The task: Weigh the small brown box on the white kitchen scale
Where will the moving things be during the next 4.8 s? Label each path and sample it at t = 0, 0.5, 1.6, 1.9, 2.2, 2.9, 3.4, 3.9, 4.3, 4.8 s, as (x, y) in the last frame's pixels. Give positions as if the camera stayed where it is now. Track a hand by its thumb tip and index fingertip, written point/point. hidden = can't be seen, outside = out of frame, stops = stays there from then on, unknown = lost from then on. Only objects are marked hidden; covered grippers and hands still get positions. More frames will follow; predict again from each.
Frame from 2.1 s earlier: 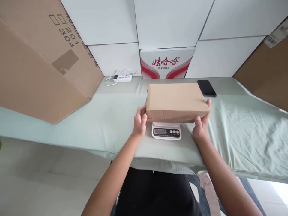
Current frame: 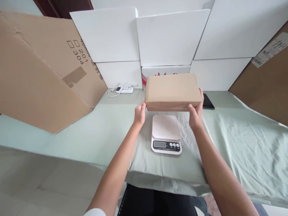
small brown cardboard box: (173, 92) (170, 100) (168, 101) (168, 101) (168, 101) (177, 112) (175, 116) (175, 116) (177, 89) (167, 99)
left hand: (144, 102)/(151, 105) (146, 103)/(151, 103) (147, 103)/(152, 106) (145, 103)/(149, 102) (147, 103)/(153, 104) (144, 128)/(151, 115) (143, 128)/(147, 116) (143, 129)/(152, 120) (146, 104)/(152, 97) (146, 102)/(151, 100)
right hand: (188, 107)/(199, 89) (182, 108)/(187, 100) (181, 110)/(185, 101) (181, 110)/(186, 99) (179, 110)/(185, 97) (191, 128)/(206, 112) (193, 131)/(202, 115) (192, 132)/(201, 115) (188, 109)/(204, 87) (176, 108)/(185, 96)

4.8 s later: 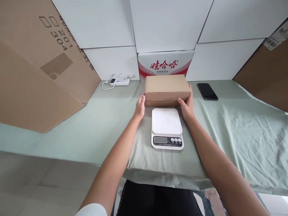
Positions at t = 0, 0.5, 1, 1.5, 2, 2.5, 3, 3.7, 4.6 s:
small brown cardboard box: (166, 90) (167, 91) (167, 92) (176, 92) (174, 107) (177, 98) (166, 90) stops
right hand: (176, 99)/(186, 85) (180, 99)/(190, 85) (178, 101)/(184, 88) (190, 112)/(207, 89) (193, 124)/(205, 103) (199, 116)/(213, 92) (177, 98)/(186, 84) (182, 99)/(192, 84) (181, 102)/(181, 91)

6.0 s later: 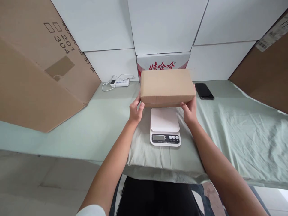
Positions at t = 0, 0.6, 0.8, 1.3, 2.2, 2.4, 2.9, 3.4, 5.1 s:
small brown cardboard box: (167, 88) (171, 108) (171, 108) (168, 88) (166, 92) (166, 92) (166, 92) (166, 92) (174, 102)
left hand: (144, 102)/(146, 93) (143, 122)/(147, 110) (142, 120)/(145, 108) (148, 95)/(149, 92) (138, 93)/(139, 89) (125, 93)/(127, 87) (140, 94)/(142, 91) unknown
right hand: (179, 103)/(188, 86) (197, 120)/(198, 104) (199, 120)/(197, 105) (183, 95)/(185, 84) (186, 95)/(190, 86) (193, 94)/(197, 88) (184, 96)/(184, 88) (180, 99)/(182, 88) (200, 117)/(205, 97)

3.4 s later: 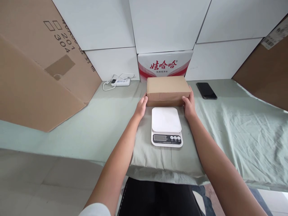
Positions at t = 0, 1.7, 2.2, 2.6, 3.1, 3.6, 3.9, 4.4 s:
small brown cardboard box: (167, 91) (176, 102) (168, 86) (167, 89) (167, 90) (167, 91) (167, 90) (171, 88)
right hand: (181, 98)/(184, 87) (203, 117)/(209, 96) (183, 96)/(191, 81) (181, 95)/(189, 83) (182, 95)/(187, 84) (183, 97)/(188, 85) (181, 97)/(185, 86) (186, 104)/(199, 83)

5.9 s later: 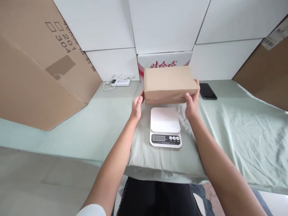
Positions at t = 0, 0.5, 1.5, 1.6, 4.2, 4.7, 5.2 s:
small brown cardboard box: (170, 85) (166, 91) (166, 92) (166, 92) (166, 91) stops
left hand: (142, 95)/(147, 90) (143, 96)/(148, 94) (139, 97)/(142, 93) (143, 99)/(148, 96) (146, 96)/(148, 94) (140, 95)/(141, 92) (146, 96)/(148, 92)
right hand: (185, 94)/(194, 77) (180, 97)/(187, 84) (183, 98)/(185, 87) (179, 98)/(182, 89) (181, 95)/(186, 84) (186, 97)/(190, 86) (182, 97)/(189, 84)

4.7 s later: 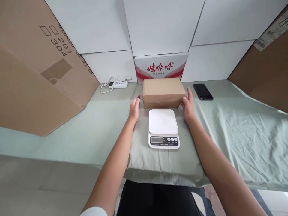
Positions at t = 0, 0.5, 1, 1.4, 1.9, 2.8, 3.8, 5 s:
small brown cardboard box: (163, 92) (165, 91) (170, 106) (168, 108) (173, 95) (165, 93) (165, 93) (169, 106)
left hand: (137, 97)/(139, 94) (144, 98)/(146, 94) (139, 127)/(143, 114) (131, 126)/(134, 112) (137, 113)/(142, 102) (146, 98)/(147, 96) (143, 97)/(147, 96) (139, 124)/(143, 112)
right hand: (183, 98)/(187, 87) (179, 98)/(185, 85) (191, 125)/(200, 104) (197, 124)/(203, 106) (200, 108)/(210, 85) (180, 98)/(185, 88) (183, 101)/(186, 89) (186, 124)/(200, 105)

